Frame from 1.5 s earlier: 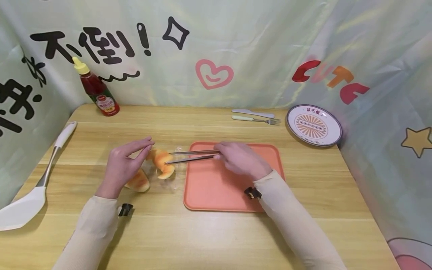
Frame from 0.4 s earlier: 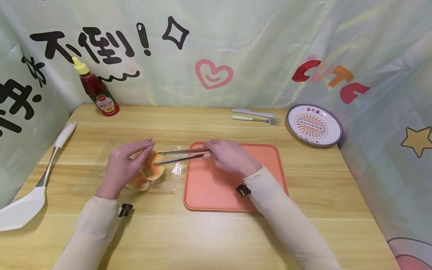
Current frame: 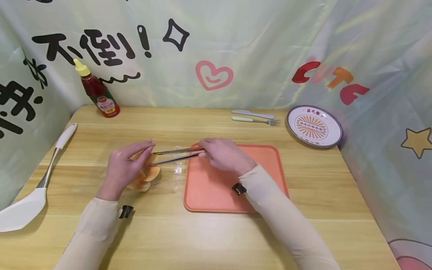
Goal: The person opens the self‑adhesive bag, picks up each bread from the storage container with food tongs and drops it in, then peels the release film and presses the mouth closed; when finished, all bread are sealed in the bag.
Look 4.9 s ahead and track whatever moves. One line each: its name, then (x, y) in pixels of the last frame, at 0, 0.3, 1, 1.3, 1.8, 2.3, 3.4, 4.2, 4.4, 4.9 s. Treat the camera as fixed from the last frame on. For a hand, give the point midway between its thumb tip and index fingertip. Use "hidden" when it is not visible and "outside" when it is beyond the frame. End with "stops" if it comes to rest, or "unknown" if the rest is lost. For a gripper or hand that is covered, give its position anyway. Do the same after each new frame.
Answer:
metal food tongs: (188, 153) (184, 153) (178, 153) (177, 154) (175, 154) (181, 154) (215, 152) (248, 155) (255, 156) (271, 160)
croissant: (149, 170) (146, 172) (143, 171) (143, 171) (141, 170) (139, 164) stops
right hand: (203, 153) (199, 153) (195, 153) (194, 154) (191, 156) (194, 157) (227, 156) (260, 164) (267, 165) (284, 170)

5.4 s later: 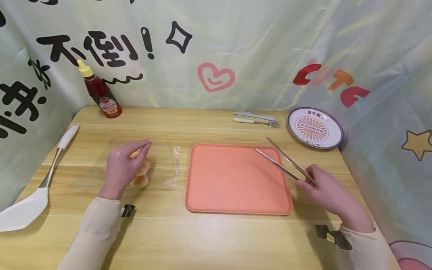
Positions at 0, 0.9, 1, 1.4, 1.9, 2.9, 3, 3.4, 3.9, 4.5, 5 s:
metal food tongs: (293, 170) (313, 182) (316, 183) (325, 191) (326, 193) (323, 197) stops
right hand: (305, 181) (325, 192) (329, 193) (336, 199) (337, 200) (329, 204) (329, 204) (334, 196) (301, 173) (243, 177) (201, 184)

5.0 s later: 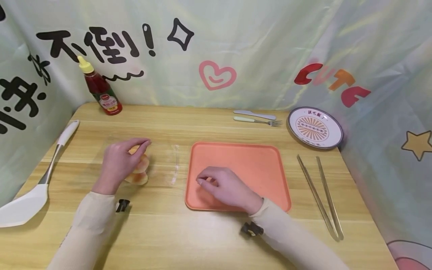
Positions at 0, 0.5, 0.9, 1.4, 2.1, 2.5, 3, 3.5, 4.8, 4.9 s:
croissant: (142, 161) (142, 161) (142, 161) (142, 161) (142, 161) (144, 157) (149, 154) (157, 149) (208, 148) (208, 149)
oblong ridged bread roll: (137, 178) (137, 178) (137, 178) (137, 178) (137, 178) (140, 170) (143, 170) (164, 163) (226, 165) (227, 165)
clear self-adhesive plastic bag: (141, 164) (142, 164) (141, 164) (142, 165) (143, 165) (144, 163) (146, 164) (158, 158) (212, 149) (213, 150)
left hand: (151, 143) (152, 143) (152, 143) (154, 143) (151, 143) (145, 139) (138, 135) (137, 134) (180, 136) (183, 135)
right hand: (201, 183) (172, 187) (159, 186) (149, 183) (150, 178) (153, 170) (162, 159) (179, 143) (228, 122) (230, 122)

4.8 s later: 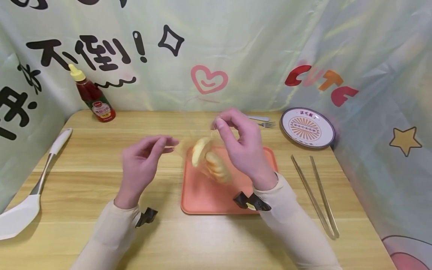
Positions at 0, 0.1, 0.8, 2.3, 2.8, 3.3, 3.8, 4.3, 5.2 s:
croissant: (200, 151) (200, 152) (201, 152) (201, 158) (204, 161) (209, 167) (209, 167) (204, 166) (203, 173)
oblong ridged bread roll: (217, 167) (219, 167) (211, 163) (223, 168) (226, 169) (232, 175) (230, 175) (220, 171) (210, 182)
clear self-adhesive plastic bag: (204, 152) (205, 152) (211, 146) (218, 149) (221, 151) (227, 153) (225, 152) (222, 149) (212, 159)
left hand: (172, 140) (175, 139) (183, 141) (178, 131) (179, 131) (185, 135) (189, 133) (196, 127) (202, 127)
right hand: (218, 125) (220, 125) (247, 124) (266, 125) (273, 124) (276, 127) (277, 128) (273, 127) (202, 121)

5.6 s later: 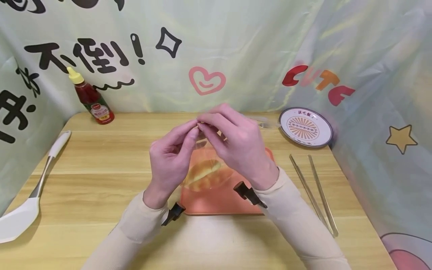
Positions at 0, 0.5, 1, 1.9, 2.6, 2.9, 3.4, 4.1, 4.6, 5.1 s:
croissant: (203, 170) (201, 172) (202, 171) (201, 173) (201, 173) (199, 173) (197, 172) (193, 164) (190, 167) (187, 166)
oblong ridged bread roll: (211, 179) (209, 179) (209, 179) (207, 181) (208, 181) (206, 181) (205, 181) (205, 173) stops
clear self-adhesive plastic bag: (211, 157) (210, 157) (210, 157) (211, 158) (210, 158) (209, 156) (211, 155) (213, 147) stops
thin release film strip: hidden hidden hidden hidden hidden (210, 120) (221, 117) (254, 103) (274, 105) (287, 105)
left hand: (202, 127) (201, 130) (199, 127) (201, 128) (201, 129) (198, 129) (192, 129) (183, 123) (179, 122) (174, 121)
right hand: (202, 122) (205, 124) (203, 123) (204, 123) (211, 122) (218, 117) (235, 109) (282, 93) (314, 91) (335, 94)

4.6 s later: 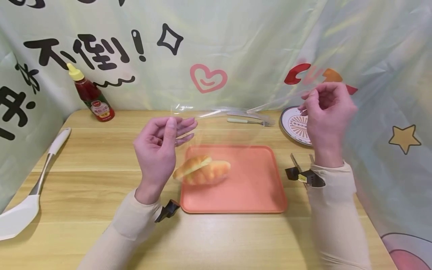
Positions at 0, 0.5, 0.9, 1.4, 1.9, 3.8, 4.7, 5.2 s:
oblong ridged bread roll: (207, 173) (206, 172) (203, 170) (198, 171) (199, 171) hidden (198, 170) (200, 170)
thin release film strip: (277, 103) (290, 104) (301, 104) (316, 115) (316, 122) hidden hidden hidden
left hand: (181, 121) (176, 119) (173, 119) stops
right hand: (318, 90) (338, 93) (349, 95) (345, 99) (338, 105) (289, 152) (288, 133) (260, 132)

